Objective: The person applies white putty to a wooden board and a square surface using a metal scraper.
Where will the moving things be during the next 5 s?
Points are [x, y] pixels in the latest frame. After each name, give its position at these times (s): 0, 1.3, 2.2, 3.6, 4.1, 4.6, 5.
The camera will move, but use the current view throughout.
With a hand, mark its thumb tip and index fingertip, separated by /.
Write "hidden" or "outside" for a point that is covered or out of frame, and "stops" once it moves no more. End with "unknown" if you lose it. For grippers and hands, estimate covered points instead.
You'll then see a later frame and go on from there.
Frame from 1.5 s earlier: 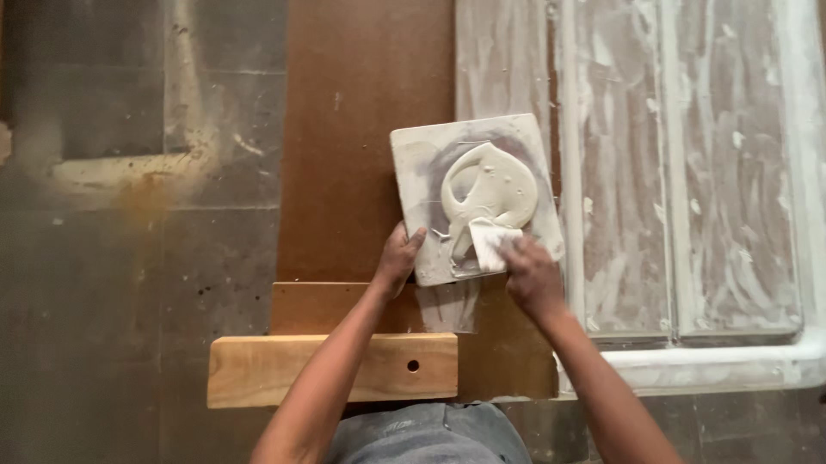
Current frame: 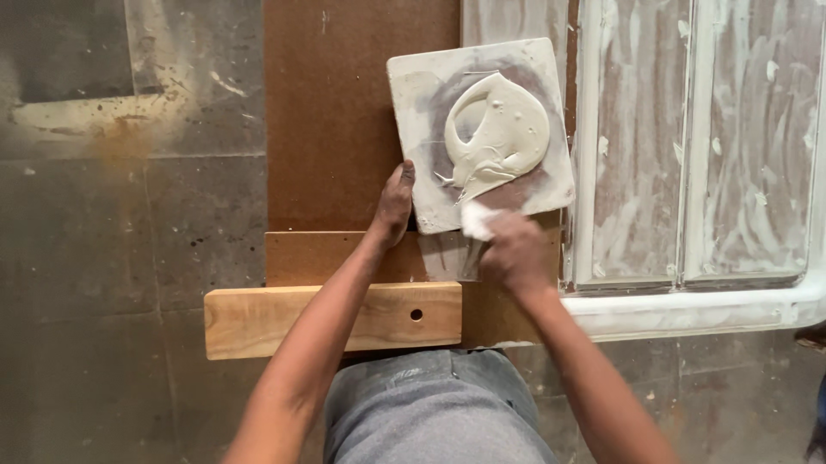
square putty palette board: [480, 135] [492, 127] [492, 109] stops
flat metal putty scraper: [481, 222] [481, 241] [459, 247] [441, 267] [432, 261] [356, 287] [390, 242]
left hand: [408, 158]/[429, 170] [435, 148]/[429, 164] [323, 184]/[331, 193] [309, 219]/[308, 206] [304, 220]/[302, 206] [288, 213]/[290, 206] [271, 215]/[277, 206]
right hand: [503, 237]/[490, 230] [516, 251]/[489, 240] [482, 252]/[469, 236] [472, 274]/[453, 268] [458, 253]/[447, 261] [371, 308]/[353, 284] [411, 255]/[393, 244]

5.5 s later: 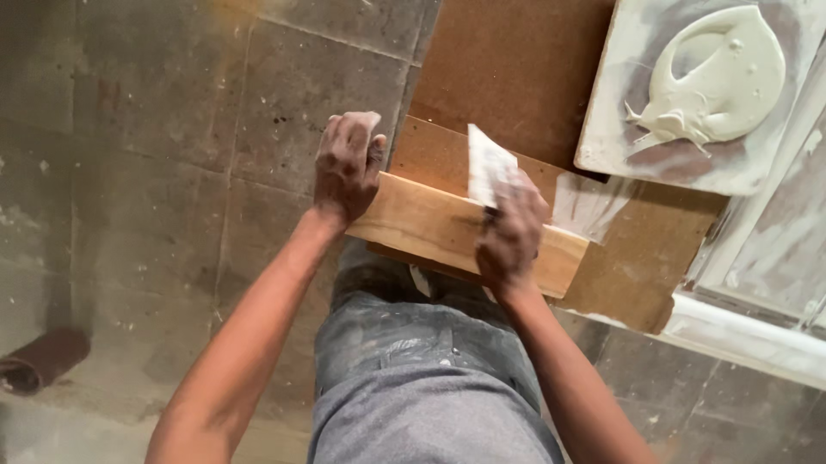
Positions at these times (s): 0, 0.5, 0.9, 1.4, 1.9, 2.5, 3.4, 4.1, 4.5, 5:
flat metal putty scraper: [492, 168] [440, 174] [435, 186] [481, 216] [551, 172] [563, 193] [501, 153] [476, 170] [507, 185] [463, 158]
left hand: [377, 136]/[372, 123] [365, 132]/[366, 118] [361, 128]/[364, 113] [361, 115]/[363, 101] [380, 124]/[378, 108] [386, 109]/[382, 95] [387, 103]/[385, 89] [387, 107]/[385, 95] [388, 107]/[386, 94] [372, 99]/[372, 88]
right hand: [497, 205]/[492, 182] [449, 213]/[430, 168] [443, 220]/[432, 187] [487, 261]/[479, 220] [576, 166]/[571, 157] [584, 191]/[576, 189] [518, 163]/[498, 163] [503, 172]/[478, 166] [533, 190]/[512, 187] [491, 170]/[469, 164]

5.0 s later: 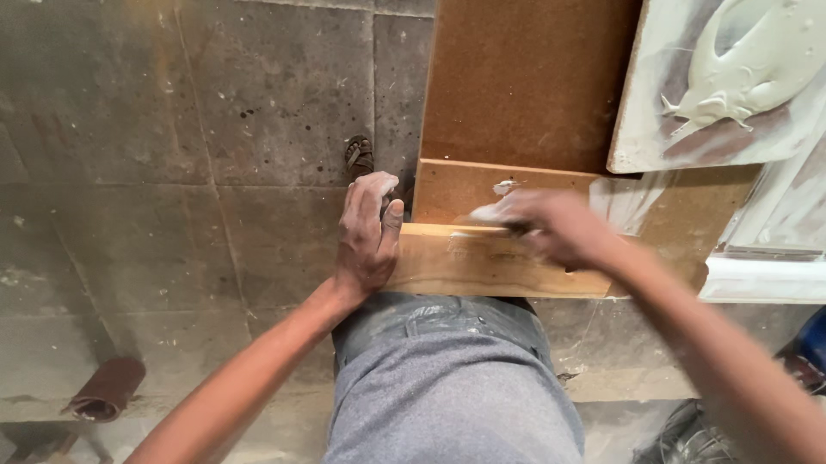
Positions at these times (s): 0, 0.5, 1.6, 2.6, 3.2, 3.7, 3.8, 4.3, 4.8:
flat metal putty scraper: [497, 215] [495, 216] [478, 208] [427, 206] [367, 219] [439, 206] [433, 207] [420, 188] [451, 212]
left hand: [398, 202]/[393, 182] [396, 208]/[389, 187] [390, 204]/[385, 183] [357, 195]/[364, 170] [331, 190]/[345, 176] [344, 186]/[357, 178] [347, 186]/[359, 178] [315, 188]/[328, 181] [334, 175]/[347, 167]
right hand: [532, 231]/[504, 220] [520, 223]/[500, 207] [506, 217]/[485, 199] [459, 211]/[440, 197] [391, 240]/[397, 234] [443, 195]/[462, 196] [430, 196]/[452, 202] [441, 198]/[437, 196] [474, 223]/[458, 204]

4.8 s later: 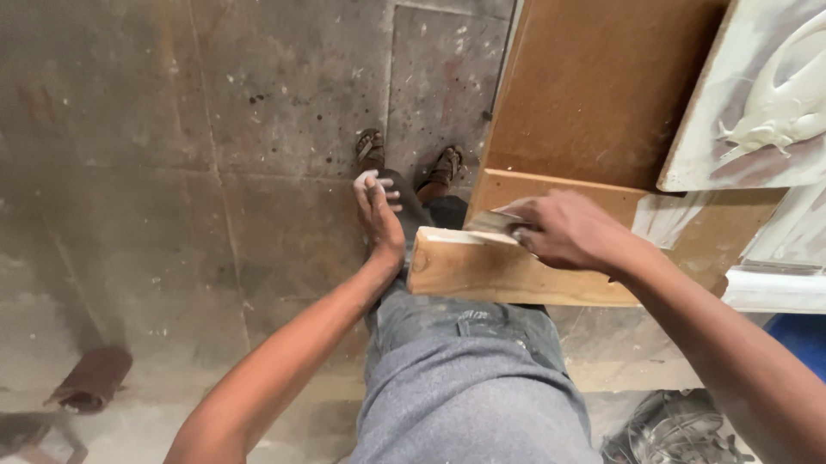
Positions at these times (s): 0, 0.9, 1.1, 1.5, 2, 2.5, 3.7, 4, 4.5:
flat metal putty scraper: [497, 224] [696, 215] [812, 189] [758, 193] outside [824, 146] [631, 307] [576, 315] [599, 296]
left hand: [366, 180]/[376, 171] [474, 259]/[468, 224] [577, 301]/[587, 266] [594, 304]/[626, 288] [600, 285]/[624, 273] [602, 283]/[630, 270] [600, 291]/[626, 282] [549, 292]/[566, 284] [526, 278]/[540, 273]
right hand: [523, 237]/[502, 216] [702, 232]/[695, 225] [807, 197]/[798, 193] [792, 213]/[769, 196] outside outside/[815, 163] [635, 318]/[629, 307] [574, 340]/[569, 315] [599, 321]/[597, 295]

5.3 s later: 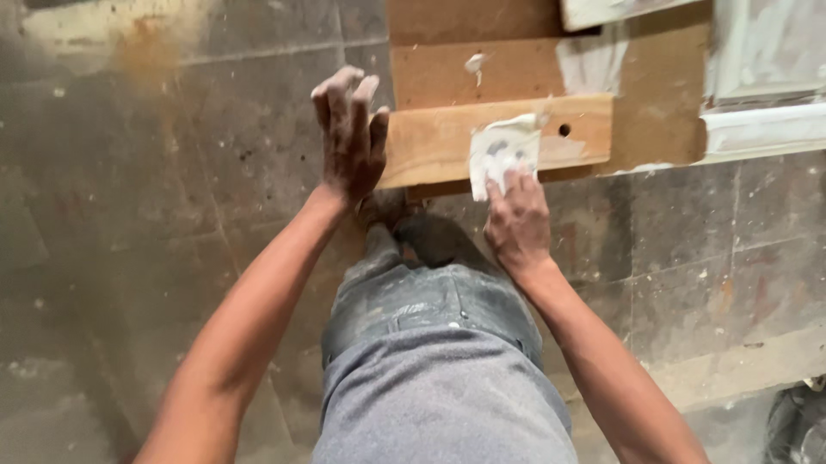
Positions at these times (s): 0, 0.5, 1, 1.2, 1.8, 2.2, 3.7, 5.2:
flat metal putty scraper: [503, 157] [573, 130] [432, 165] [458, 180] [537, 159] [410, 170] [437, 189] [525, 187]
left hand: [383, 110]/[375, 82] [384, 112]/[373, 81] [383, 111]/[377, 80] [383, 106]/[380, 75] [368, 109]/[371, 76] [362, 103]/[363, 74] [376, 86]/[378, 55] [483, 117]/[482, 110]
right hand: [501, 196]/[493, 170] [585, 141]/[572, 141] [443, 196]/[442, 186] [464, 208]/[464, 186] [536, 177]/[529, 168] [416, 201]/[416, 177] [441, 209]/[444, 189] [523, 200]/[526, 196]

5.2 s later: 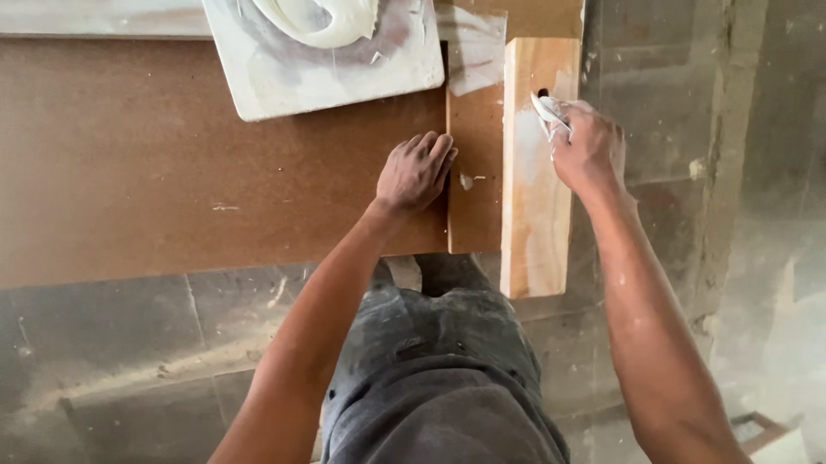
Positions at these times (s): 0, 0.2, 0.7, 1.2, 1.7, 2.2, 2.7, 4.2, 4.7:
flat metal putty scraper: [550, 116] [519, 157] [498, 141] [517, 118] [542, 159] [538, 156] [506, 285] [506, 291] [541, 242]
left hand: [453, 151]/[446, 147] [452, 143]/[444, 137] [450, 148]/[442, 141] [444, 148]/[433, 145] [442, 141]/[431, 140] [442, 145]/[431, 144] [437, 145]/[428, 141] [434, 155]/[428, 148] [437, 160]/[433, 152]
right hand: [562, 129]/[560, 117] [537, 171]/[536, 164] [508, 156]/[504, 143] [531, 129]/[527, 118] [526, 200]/[534, 185] [551, 173]/[542, 154] [520, 299]/[514, 277] [506, 315]/[505, 295] [552, 264]/[553, 250]

